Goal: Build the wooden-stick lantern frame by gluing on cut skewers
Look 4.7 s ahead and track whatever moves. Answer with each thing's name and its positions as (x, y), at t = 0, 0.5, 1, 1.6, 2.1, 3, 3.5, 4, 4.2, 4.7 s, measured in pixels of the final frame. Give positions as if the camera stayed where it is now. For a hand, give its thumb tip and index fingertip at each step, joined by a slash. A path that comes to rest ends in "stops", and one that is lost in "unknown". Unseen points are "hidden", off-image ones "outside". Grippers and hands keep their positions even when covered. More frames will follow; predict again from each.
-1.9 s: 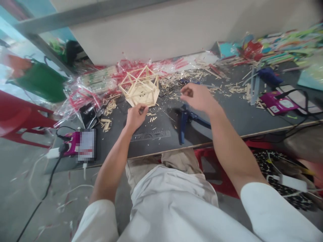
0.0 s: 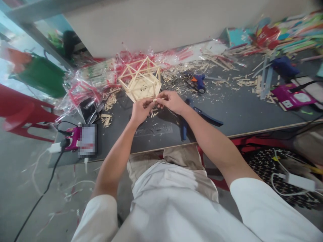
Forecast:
right hand: (153, 100)/(157, 101) (152, 102)/(157, 102) (153, 101)/(158, 101) (152, 102)/(158, 102) (153, 101)/(158, 101) (153, 103)/(158, 104) (155, 105)/(158, 104) stops

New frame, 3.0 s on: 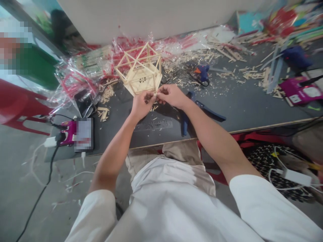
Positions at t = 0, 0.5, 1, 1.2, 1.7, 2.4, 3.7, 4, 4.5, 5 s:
blue-handled cutters: (195, 107) (195, 107) (195, 107) (195, 107) (195, 107) (195, 107) (187, 101) (169, 104) (165, 105) (165, 105)
wooden stick: (153, 95) (153, 96) (153, 97) (154, 96) (153, 98) (154, 96) (150, 93) (146, 91) (152, 92) (153, 92)
left hand: (155, 97)/(154, 98) (157, 99)/(153, 99) (155, 99)/(154, 100) (155, 98)/(154, 101) (155, 99)/(155, 102) (153, 97)/(153, 99) (151, 92)/(151, 95) (149, 88)/(148, 93) (154, 90)/(153, 94) (155, 92)/(154, 95)
right hand: (152, 96)/(158, 97) (155, 98)/(158, 97) (155, 99)/(157, 98) (156, 100)/(157, 98) (156, 100)/(158, 100) (166, 84)/(166, 81) (188, 110)/(190, 111) (170, 109)/(175, 114) (164, 109)/(170, 114) (161, 109)/(168, 118)

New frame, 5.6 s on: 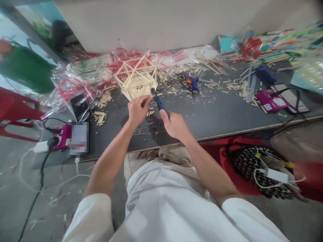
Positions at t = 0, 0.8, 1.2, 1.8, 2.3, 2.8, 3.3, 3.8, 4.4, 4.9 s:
blue-handled cutters: (163, 108) (162, 107) (161, 106) (165, 104) (187, 105) (202, 107) (205, 110) stops
wooden stick: (151, 97) (151, 97) (150, 97) (148, 99) (151, 103) (147, 101) (143, 100) (140, 99) stops
left hand: (152, 97)/(151, 100) (152, 97)/(152, 99) (151, 97)/(150, 100) (148, 98)/(148, 100) (150, 105)/(150, 107) (146, 103)/(146, 105) (142, 102)/(143, 102) (141, 99)/(142, 100) (138, 99)/(138, 100) (140, 100)/(141, 101)
right hand: (160, 110)/(163, 122) (160, 111)/(163, 121) (160, 111)/(163, 121) (166, 110)/(170, 119) (185, 110)/(189, 117) (198, 112)/(209, 110) (202, 117)/(214, 106) (187, 104)/(189, 104) (154, 100)/(156, 98) (158, 99)/(160, 96)

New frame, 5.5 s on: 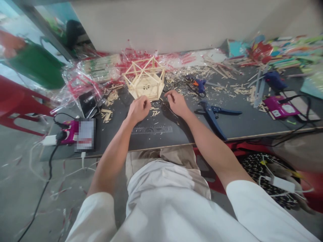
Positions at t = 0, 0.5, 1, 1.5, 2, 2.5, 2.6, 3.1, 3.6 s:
wooden stick: (149, 103) (154, 101) (157, 104) (153, 104) (140, 111) (139, 109) (140, 108) (139, 106) (140, 109)
left hand: (148, 102)/(146, 107) (153, 103)/(153, 105) (159, 105)/(159, 106) (154, 106)/(152, 108) (140, 107)/(138, 109) (140, 104)/(137, 104) (140, 104)/(137, 103) (141, 104)/(139, 103) (133, 91)/(133, 92)
right hand: (167, 96)/(165, 98) (161, 104)/(160, 101) (159, 105)/(161, 104) (158, 105)/(161, 104) (162, 103)/(163, 102) (164, 104)/(163, 103) (164, 104)/(163, 103) (164, 105)/(163, 104) (164, 107)/(161, 106)

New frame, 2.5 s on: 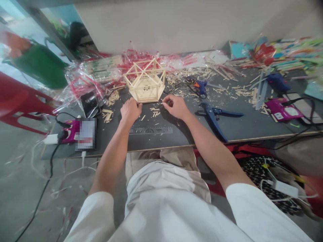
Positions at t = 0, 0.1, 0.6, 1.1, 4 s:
left hand: (141, 105)/(137, 105) (141, 104)/(138, 104) (141, 105)/(140, 103) (134, 92)/(134, 92) unknown

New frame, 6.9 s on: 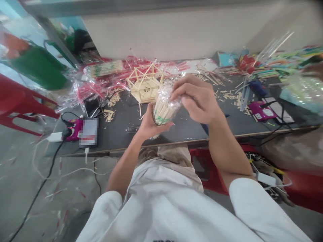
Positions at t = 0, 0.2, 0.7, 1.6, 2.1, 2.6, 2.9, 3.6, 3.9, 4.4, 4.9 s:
plastic pack of chopsticks: (165, 108) (171, 108) (163, 119) (152, 122) (125, 105) (122, 87) (118, 71) stops
bunch of wrapped chopsticks: hidden hidden hidden (179, 113) (197, 121) (198, 128) (183, 124) (166, 117) (166, 119) (156, 118) (96, 64)
right hand: (179, 97)/(173, 104) (181, 102)/(181, 104) (188, 107)/(189, 111) (188, 102)/(182, 105) (218, 106)/(214, 110) (215, 109)/(210, 115) (199, 103)/(194, 109) (165, 120)/(165, 121) (163, 125)/(167, 121) (168, 119)/(166, 120) (171, 118)/(169, 121)

